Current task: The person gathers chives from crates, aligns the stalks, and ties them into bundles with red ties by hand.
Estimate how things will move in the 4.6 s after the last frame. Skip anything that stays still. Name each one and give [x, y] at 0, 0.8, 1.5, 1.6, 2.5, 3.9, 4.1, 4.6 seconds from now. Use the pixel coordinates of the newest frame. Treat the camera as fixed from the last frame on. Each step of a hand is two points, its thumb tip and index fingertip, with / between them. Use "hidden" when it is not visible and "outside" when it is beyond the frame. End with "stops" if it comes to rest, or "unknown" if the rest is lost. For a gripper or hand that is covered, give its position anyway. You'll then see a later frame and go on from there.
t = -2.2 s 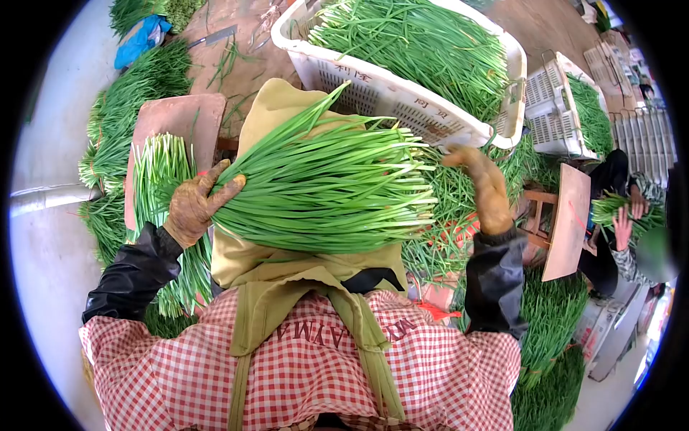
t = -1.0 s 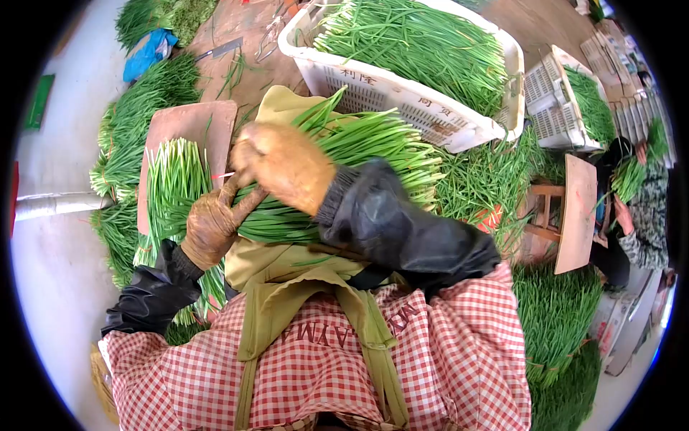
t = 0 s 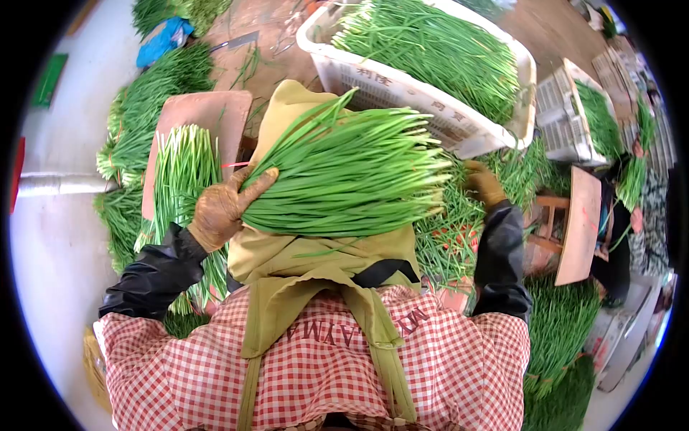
loose bunch of chives: [342, 172] [334, 151] [320, 159] [318, 160] [323, 167] [337, 156] [336, 152] [323, 160]
left hand: [247, 204]/[277, 171] [238, 182]/[251, 193] [247, 230]/[260, 222] [251, 232]/[263, 214] [251, 235]/[265, 214] [256, 220]/[269, 226] stops
right hand: [466, 179]/[462, 167] [492, 178]/[492, 161] [413, 86]/[429, 87] [382, 92]/[403, 90] [474, 95]/[476, 91] [429, 136]/[448, 137] [428, 125]/[442, 123] [404, 132]/[390, 122]

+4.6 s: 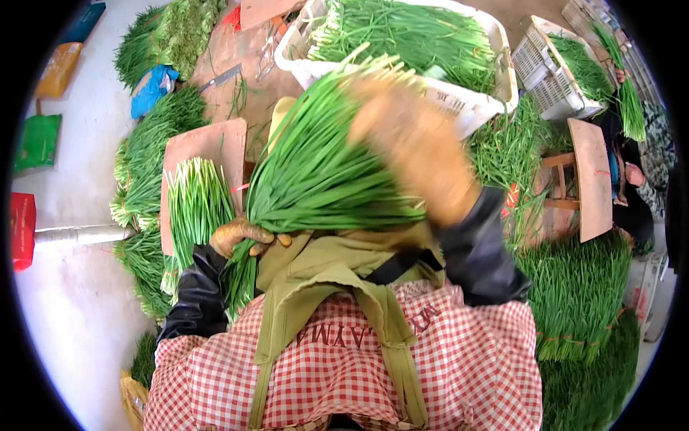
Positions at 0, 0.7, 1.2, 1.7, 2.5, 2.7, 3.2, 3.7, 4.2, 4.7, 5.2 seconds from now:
loose bunch of chives: [318, 167] [323, 154] [317, 151] [414, 69] [359, 208] [348, 202] [368, 205] [364, 203] [374, 202] [343, 188] [335, 190]
left hand: [269, 237]/[282, 235] [249, 226]/[262, 230] [233, 212]/[244, 191] [335, 23]/[377, 16] [272, 301]/[284, 248] [246, 193]/[250, 171] [352, 147]/[344, 123] [364, 142]/[369, 139] [379, 177]/[398, 172] [343, 148]/[362, 146] [332, 147]/[355, 134]
right hand: [368, 119]/[357, 114] [432, 199]/[421, 195] [417, 201]/[416, 191] [447, 219]/[449, 209] [441, 109]/[386, 93] [441, 102]/[389, 83] [448, 99]/[403, 108] [411, 138]/[413, 146] [487, 196]/[471, 186] [402, 184]/[405, 176] [374, 136]/[382, 123]

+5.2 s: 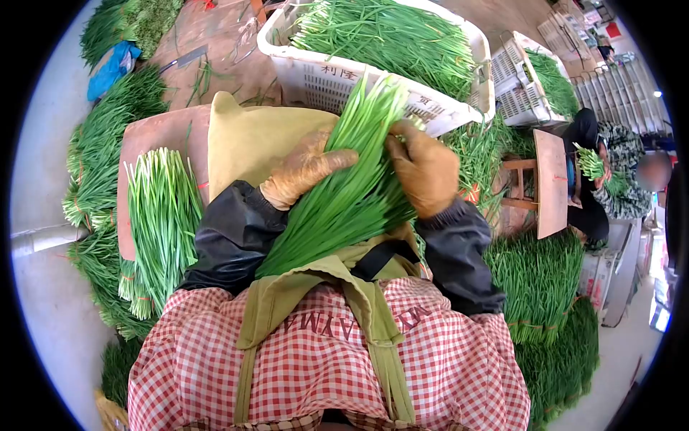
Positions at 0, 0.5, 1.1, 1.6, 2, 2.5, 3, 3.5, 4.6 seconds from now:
loose bunch of chives: [344, 194] [348, 183] [367, 196] [374, 193] [340, 194] [329, 191] [329, 181] [147, 176] [227, 289]
left hand: [355, 151]/[368, 137] [325, 135]/[340, 139] [375, 162]/[384, 151] [395, 176]/[396, 160] [407, 133]/[399, 132] [381, 137]/[388, 132] [375, 134]/[391, 120] [93, 51]/[136, 29] [199, 251]/[225, 240]
right hand: [387, 141]/[395, 129] [503, 134]/[496, 129] [470, 112]/[477, 118] [437, 195]/[411, 177] [416, 146]/[403, 128] [414, 159]/[393, 149] [417, 136]/[405, 146] [621, 85]/[615, 78] [186, 167]/[179, 168]

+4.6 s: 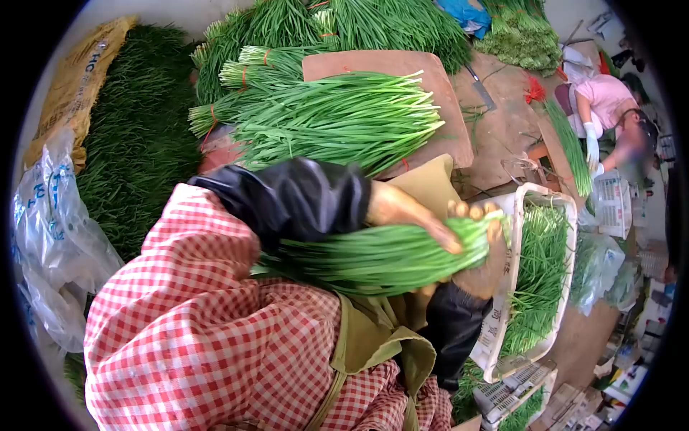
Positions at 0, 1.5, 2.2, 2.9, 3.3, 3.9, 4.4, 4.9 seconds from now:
loose bunch of chives: [377, 259] [365, 148] hidden hidden hidden hidden hidden hidden
bundle of trimmed chives: [334, 121] [345, 104] [340, 127] [326, 122] [337, 124] [340, 122] [359, 130] [355, 137]
red tie: [405, 164] [403, 169] [394, 165] [379, 106] [386, 101] [385, 118] [392, 139] [389, 136]
left hand: [432, 242]/[433, 258] [398, 137]/[384, 82] [372, 138]/[377, 85] [371, 122]/[370, 90] [380, 58]/[380, 49] [392, 88]/[393, 85] [423, 110]/[418, 81] [417, 114]/[421, 101]
right hand: [501, 226]/[489, 205] [413, 153]/[404, 163] [402, 174]/[403, 171] [378, 95]/[380, 87] [380, 97]/[384, 86] [381, 110]/[385, 104] [396, 138]/[399, 138] [394, 141]/[399, 143]

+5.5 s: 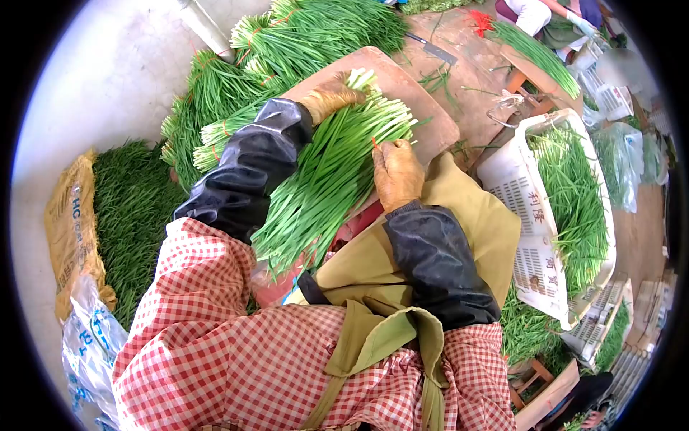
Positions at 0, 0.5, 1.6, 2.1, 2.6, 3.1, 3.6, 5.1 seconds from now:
bundle of trimmed chives: [328, 178] [340, 169] hidden [327, 170] [320, 171] [332, 174] [323, 169] [323, 173]
red tie: [375, 143] hidden hidden hidden [360, 146] [361, 148] [359, 148] [329, 111]
handful of chives: [344, 95] [278, 123] [579, 218] [567, 203] stops
left hand: [368, 101]/[370, 88] [312, 44]/[324, 40] [550, 234]/[556, 243] [371, 30]/[368, 10] [338, 95]/[334, 84] [376, 103]/[369, 104] [345, 80]/[335, 74] [318, 113]/[314, 112]
right hand: [376, 154]/[380, 153] [371, 160]/[371, 132] [358, 156]/[356, 132] [366, 155]/[362, 150] [362, 153]/[367, 153] [362, 153]/[366, 150] [362, 154]/[366, 151] [328, 110]/[338, 112]

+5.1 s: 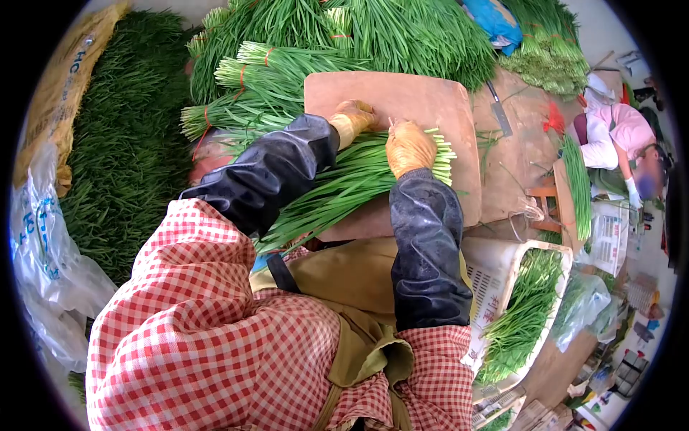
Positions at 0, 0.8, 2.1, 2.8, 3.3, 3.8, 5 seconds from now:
bundle of trimmed chives: [344, 178] [346, 180] [355, 178] [358, 224] [341, 207] [347, 196] [488, 111]
red tie: [390, 125] [386, 118] hidden [396, 211] hidden hidden [426, 172]
left hand: [377, 116]/[372, 110] [382, 123]/[379, 121] [395, 145]/[396, 138] [405, 186]/[411, 160] [379, 214]/[387, 149] [380, 195]/[382, 144] [419, 116]/[426, 99]
right hand: [393, 127]/[399, 134] [394, 129]/[401, 125] [386, 154]/[400, 136] [412, 225]/[406, 227] [405, 179]/[393, 178] [414, 176]/[399, 175] [469, 160]/[465, 158]

